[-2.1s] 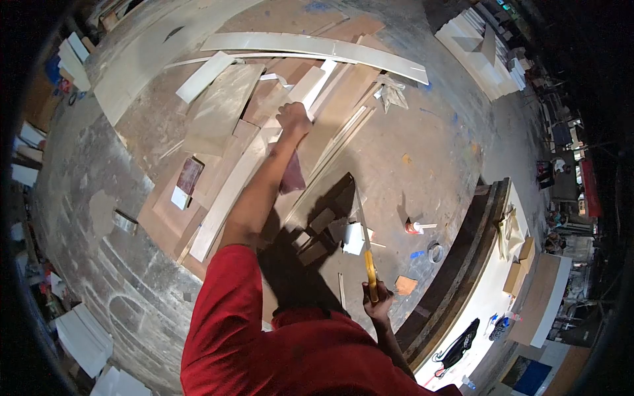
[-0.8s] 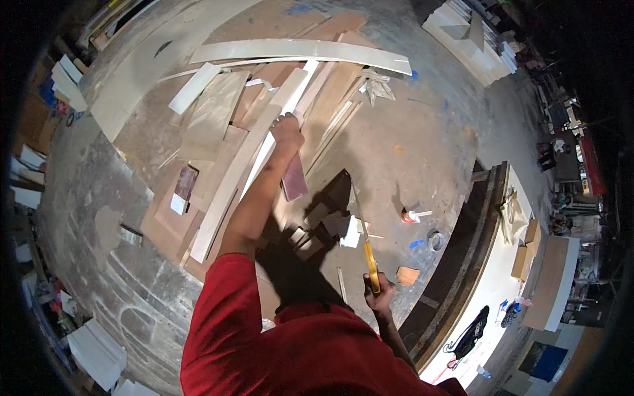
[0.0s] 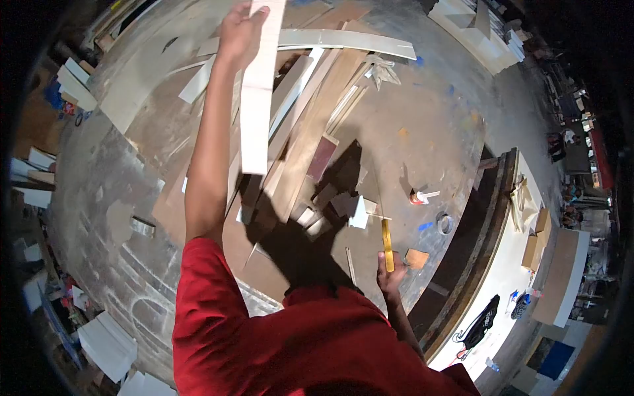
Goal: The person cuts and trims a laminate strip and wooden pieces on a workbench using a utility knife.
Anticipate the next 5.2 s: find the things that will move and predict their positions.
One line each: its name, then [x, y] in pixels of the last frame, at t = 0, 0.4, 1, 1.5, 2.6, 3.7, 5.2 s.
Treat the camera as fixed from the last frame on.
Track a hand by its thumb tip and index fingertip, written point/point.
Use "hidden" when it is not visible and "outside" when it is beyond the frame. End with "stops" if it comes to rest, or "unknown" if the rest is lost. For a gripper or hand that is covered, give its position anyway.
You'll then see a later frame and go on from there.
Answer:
hand saw with yellow handle: [385, 228] [406, 240] [435, 286] [480, 330] [445, 313] [457, 309] [448, 315]
pale plywood strip: [259, 84] [325, 210] [385, 310] [396, 326] [417, 300] [415, 291] [411, 293]
left hand: [269, 10]/[264, 7] [356, 191]/[354, 177] [398, 296]/[402, 293] [429, 315]/[410, 314] [434, 307]/[434, 300] [427, 290]/[429, 287] [425, 291]/[430, 283]
right hand: [379, 254]/[383, 257] [397, 270]/[398, 271] [424, 314]/[425, 311] [474, 342]/[468, 341] [436, 315]/[437, 315] [456, 313]/[450, 318] [445, 323]/[437, 328]

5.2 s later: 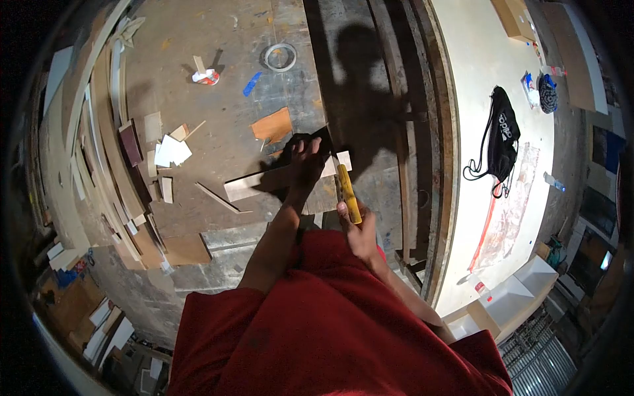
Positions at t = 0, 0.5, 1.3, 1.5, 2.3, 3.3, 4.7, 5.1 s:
hand saw with yellow handle: [345, 181] [346, 181] [346, 184] [344, 185] [349, 186] [347, 169] stops
left hand: [325, 152]/[320, 139] [322, 171]/[315, 153] [331, 178]/[327, 155] [331, 178]/[326, 153] [331, 178]/[327, 154] [322, 140]/[316, 132] stops
right hand: [339, 203]/[340, 212] [344, 201]/[345, 210] [342, 207]/[343, 213] [340, 208]/[341, 213] [347, 207]/[347, 214] [343, 182]/[346, 198] [349, 184]/[351, 201] [348, 187]/[350, 205]

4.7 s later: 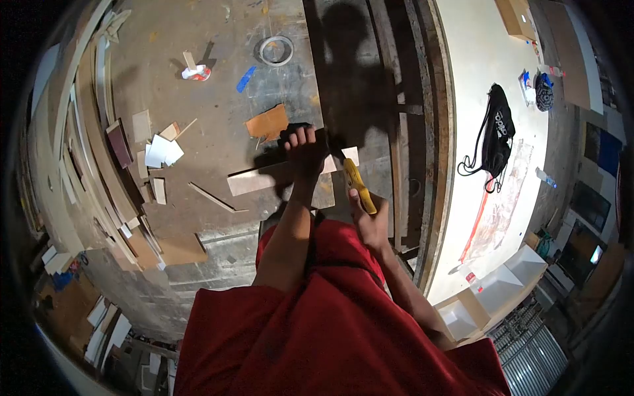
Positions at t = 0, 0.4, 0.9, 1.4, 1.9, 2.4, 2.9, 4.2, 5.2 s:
hand saw with yellow handle: [353, 173] [352, 176] [354, 180] [353, 185] [357, 195] [358, 200] [357, 198] [358, 199] [354, 184]
right hand: [351, 189]/[351, 205] [350, 193]/[351, 209] [350, 197]/[352, 213] [352, 203]/[353, 215] [355, 211]/[355, 224] [358, 219]/[360, 234] [358, 219]/[360, 234] [360, 215]/[361, 232] [351, 194]/[353, 209]

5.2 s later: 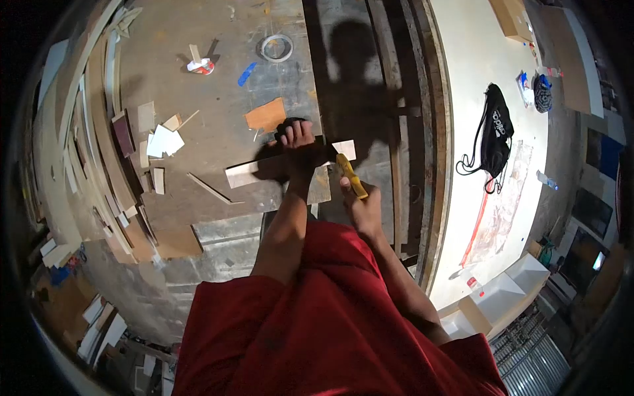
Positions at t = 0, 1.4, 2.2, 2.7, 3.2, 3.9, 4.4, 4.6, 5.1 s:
hand saw with yellow handle: [347, 168] [358, 137] [344, 146] [349, 137] [341, 143] [341, 143] [342, 139] [344, 137] [344, 153]
pale plywood strip: [289, 163] [326, 139] [358, 170] [354, 165] [354, 162] [355, 165] [355, 163] [352, 163] [376, 176]
left hand: [313, 131]/[307, 125] [344, 122]/[313, 117] [314, 140]/[310, 137] [314, 144]/[313, 138] [315, 143]/[314, 138] [318, 147]/[315, 146] [315, 153]/[312, 150] [315, 150]/[313, 147] [288, 151]/[284, 155]
right hand: [344, 177]/[346, 194] [348, 158]/[352, 150] [356, 159]/[356, 148] [343, 162]/[360, 152] [341, 165]/[357, 152] [342, 164]/[360, 154] [339, 157]/[351, 144] [340, 156]/[353, 145] [346, 166]/[352, 154]

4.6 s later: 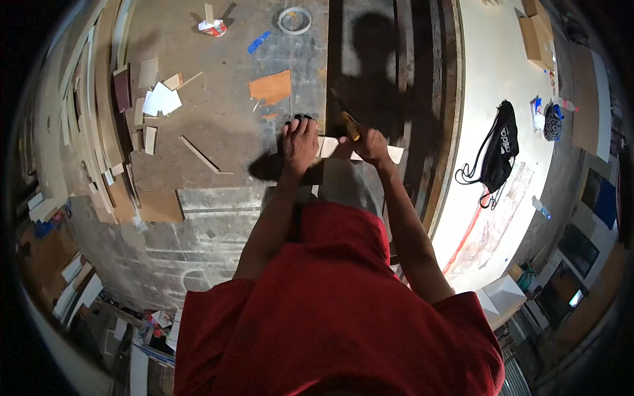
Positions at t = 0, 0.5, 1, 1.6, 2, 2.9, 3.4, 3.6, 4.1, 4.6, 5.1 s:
hand saw with yellow handle: [348, 122] [345, 138] [340, 134] [348, 147] [386, 144] [376, 147] [372, 157] [369, 157] [352, 146] [360, 157] [376, 154]
pale plywood strip: [352, 149] [374, 167] [338, 187] [322, 188] [331, 158] [301, 153] [285, 146] [283, 144] stops
small rectangular plywood piece: hidden [281, 137] [182, 135] [156, 133] stops
left hand: [316, 129]/[314, 126] [287, 126]/[283, 130] [169, 126]/[176, 140] [150, 153]/[149, 149] [250, 146]/[254, 134] [308, 151]/[309, 141] [319, 141]/[327, 120] [338, 140]/[340, 121] [333, 132]/[330, 120] [330, 132]/[330, 121] [333, 136]/[331, 122]
right hand: [341, 141]/[355, 132] [345, 151]/[354, 141] [340, 153]/[340, 144] [341, 148]/[344, 166] [379, 130]/[374, 146] [385, 152]/[380, 162] [381, 167]/[372, 175] [376, 170]/[366, 176] [350, 153]/[349, 164] [360, 165]/[356, 177] [390, 168]/[379, 176]

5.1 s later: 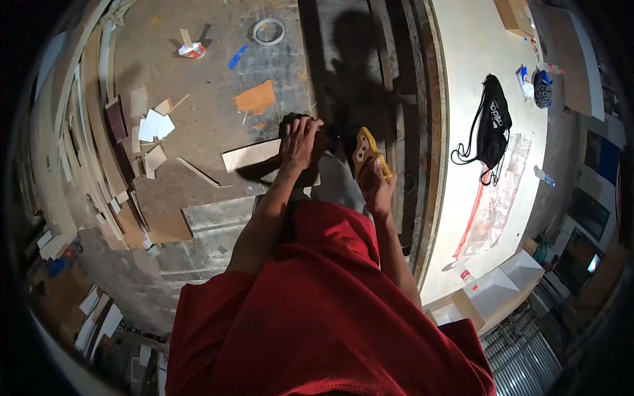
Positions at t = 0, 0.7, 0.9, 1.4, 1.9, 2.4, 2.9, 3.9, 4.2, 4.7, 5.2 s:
hand saw with yellow handle: [363, 147] [355, 143] [357, 143] [366, 146] [394, 158] [413, 148] [380, 138] [374, 139] [368, 131] [347, 130] [382, 131]
pale plywood strip: [271, 150] [272, 150] [272, 150] [272, 150] [273, 150] [299, 116] [297, 143] [294, 130] [290, 149] [286, 149] [291, 149]
left hand: [321, 136]/[317, 123] [330, 137]/[317, 120] [330, 136]/[318, 121] [325, 138]/[316, 122] [312, 148]/[307, 125] [297, 57]/[272, 51] [241, 123]/[258, 118] [312, 102]/[306, 100] [326, 136]/[324, 132] [300, 129]/[297, 125] [300, 125]/[295, 125]
right hand: [379, 157]/[369, 167] [381, 160]/[376, 177] [383, 161]/[377, 178] [386, 163]/[378, 177] [403, 158]/[394, 166] [420, 149]/[412, 160] [377, 148]/[375, 153] [373, 147]/[372, 155] [357, 140]/[358, 144] [339, 139]/[341, 146] [383, 135]/[381, 145]

